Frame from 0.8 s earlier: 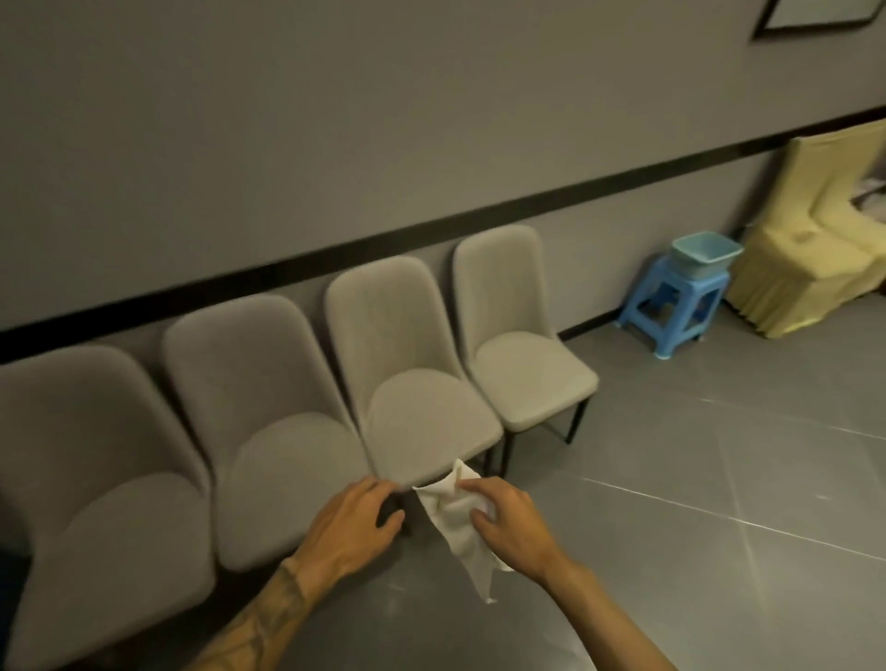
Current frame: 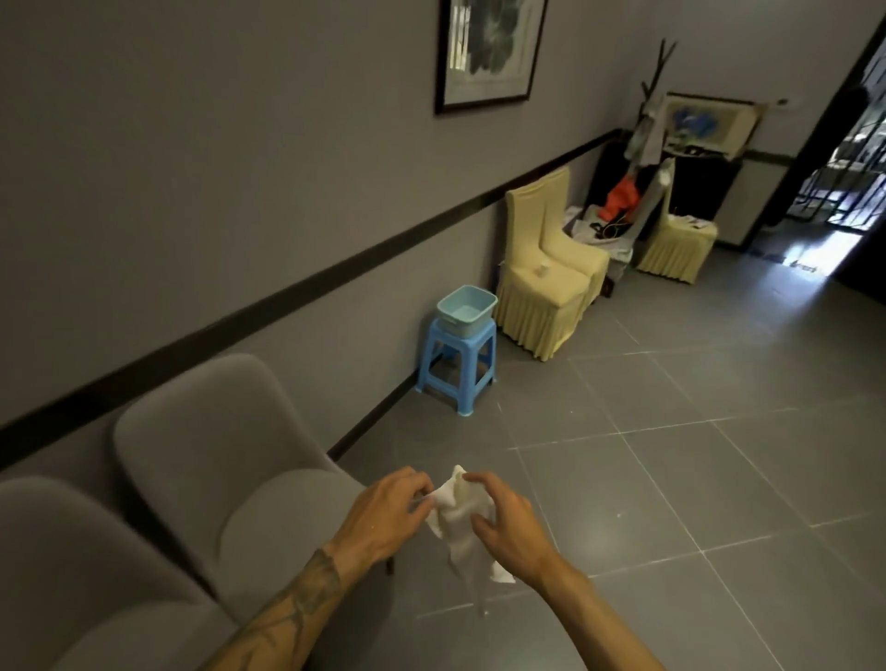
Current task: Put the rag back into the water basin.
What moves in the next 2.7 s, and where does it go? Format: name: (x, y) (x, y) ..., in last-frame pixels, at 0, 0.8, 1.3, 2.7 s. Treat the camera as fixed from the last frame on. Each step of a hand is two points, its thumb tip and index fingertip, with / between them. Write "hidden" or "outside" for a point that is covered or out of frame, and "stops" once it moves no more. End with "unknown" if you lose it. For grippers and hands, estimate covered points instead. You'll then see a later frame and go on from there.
white rag: (462, 528) (520, 303) (517, 255) (492, 271)
left hand: (436, 497)/(428, 503) (505, 272)/(504, 279) (492, 243)/(491, 248) (481, 270)/(472, 272)
right hand: (474, 519)/(462, 480) (547, 305)/(547, 312) (540, 253)/(540, 258) (490, 266)/(484, 268)

